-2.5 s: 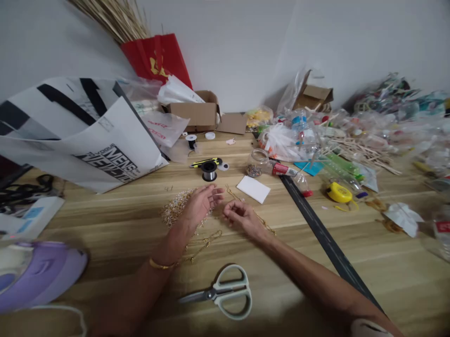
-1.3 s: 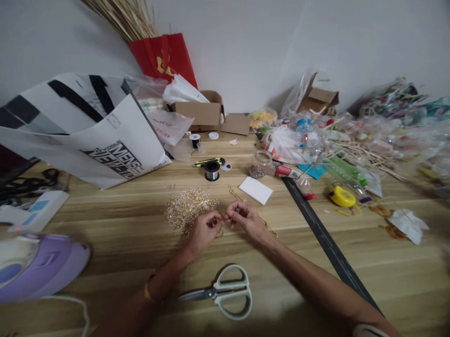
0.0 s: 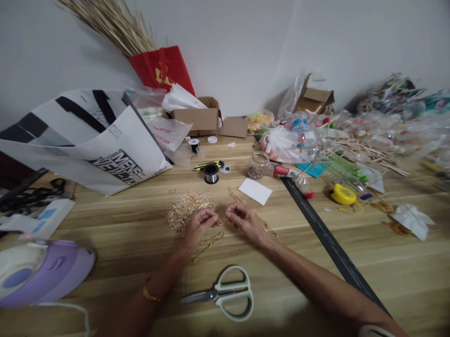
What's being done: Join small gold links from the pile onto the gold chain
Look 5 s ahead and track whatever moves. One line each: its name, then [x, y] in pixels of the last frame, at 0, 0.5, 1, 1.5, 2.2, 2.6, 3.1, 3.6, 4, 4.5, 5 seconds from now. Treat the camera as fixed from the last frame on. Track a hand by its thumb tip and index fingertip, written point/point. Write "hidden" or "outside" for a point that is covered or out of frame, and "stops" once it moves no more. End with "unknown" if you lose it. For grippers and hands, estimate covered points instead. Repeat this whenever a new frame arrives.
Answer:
left hand: [221, 217]/[218, 219] [224, 222]/[223, 223] [224, 222]/[223, 225] [224, 222]/[224, 222] [222, 220]/[222, 222] [225, 221]/[223, 221] [223, 220]/[222, 221] [225, 219]/[224, 222] [229, 226]/[225, 221] [226, 225]/[225, 220] [225, 220]/[225, 222]

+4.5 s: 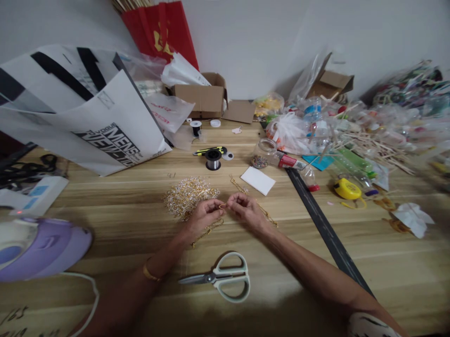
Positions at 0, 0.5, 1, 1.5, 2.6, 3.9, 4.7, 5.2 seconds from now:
left hand: [228, 213]/[227, 208] [226, 208]/[227, 210] [227, 211]/[226, 210] [227, 211]/[226, 210] [227, 209]/[226, 211] [223, 213]/[224, 213] [221, 216]/[222, 219] [221, 211]/[221, 210]

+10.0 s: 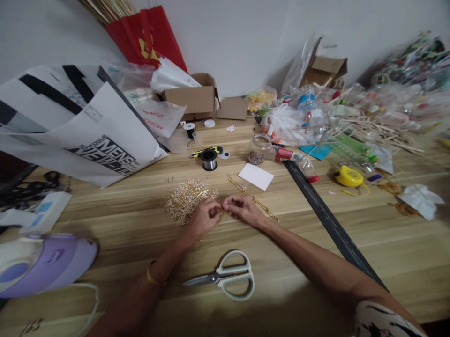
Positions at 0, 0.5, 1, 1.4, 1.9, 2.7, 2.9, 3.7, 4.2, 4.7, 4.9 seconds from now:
right hand: [224, 208]/[224, 210] [224, 206]/[225, 208] [224, 206]/[225, 209] [224, 207]/[224, 210] [224, 207]/[224, 209] [224, 208]/[224, 210] [224, 208]/[224, 209] [224, 207]/[225, 209] [223, 209]/[223, 204] [223, 212]/[222, 201] [223, 211]/[223, 200]

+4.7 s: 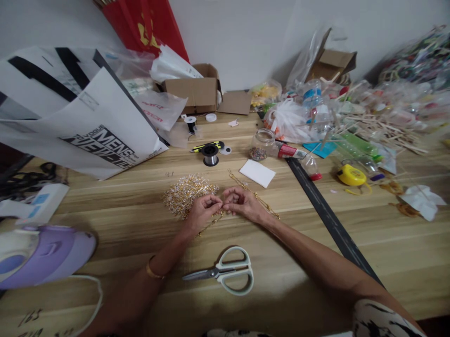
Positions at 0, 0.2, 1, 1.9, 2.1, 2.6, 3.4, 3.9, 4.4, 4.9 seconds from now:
right hand: [224, 208]/[223, 196] [225, 207]/[224, 196] [228, 199]/[228, 200] [226, 204]/[226, 207] [226, 204]/[226, 206] [225, 205]/[225, 208] [226, 203]/[223, 202] [231, 200]/[228, 199] [232, 203]/[229, 201] [228, 204]/[229, 205]

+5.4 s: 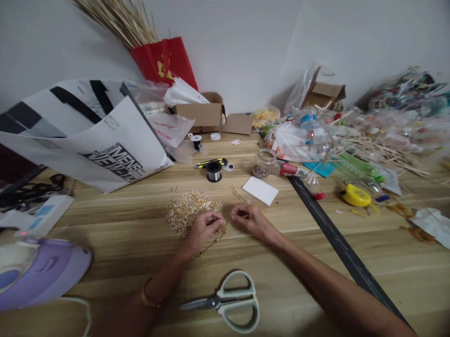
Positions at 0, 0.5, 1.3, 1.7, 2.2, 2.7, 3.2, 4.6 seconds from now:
left hand: [225, 221]/[223, 223] [227, 222]/[225, 223] [231, 228]/[227, 231] stops
right hand: [233, 218]/[233, 221] [231, 218]/[230, 220] [233, 211]/[234, 215] [233, 208]/[237, 217] [230, 225]/[220, 217] [228, 225]/[225, 224] [229, 224]/[228, 229] [230, 225]/[226, 228]

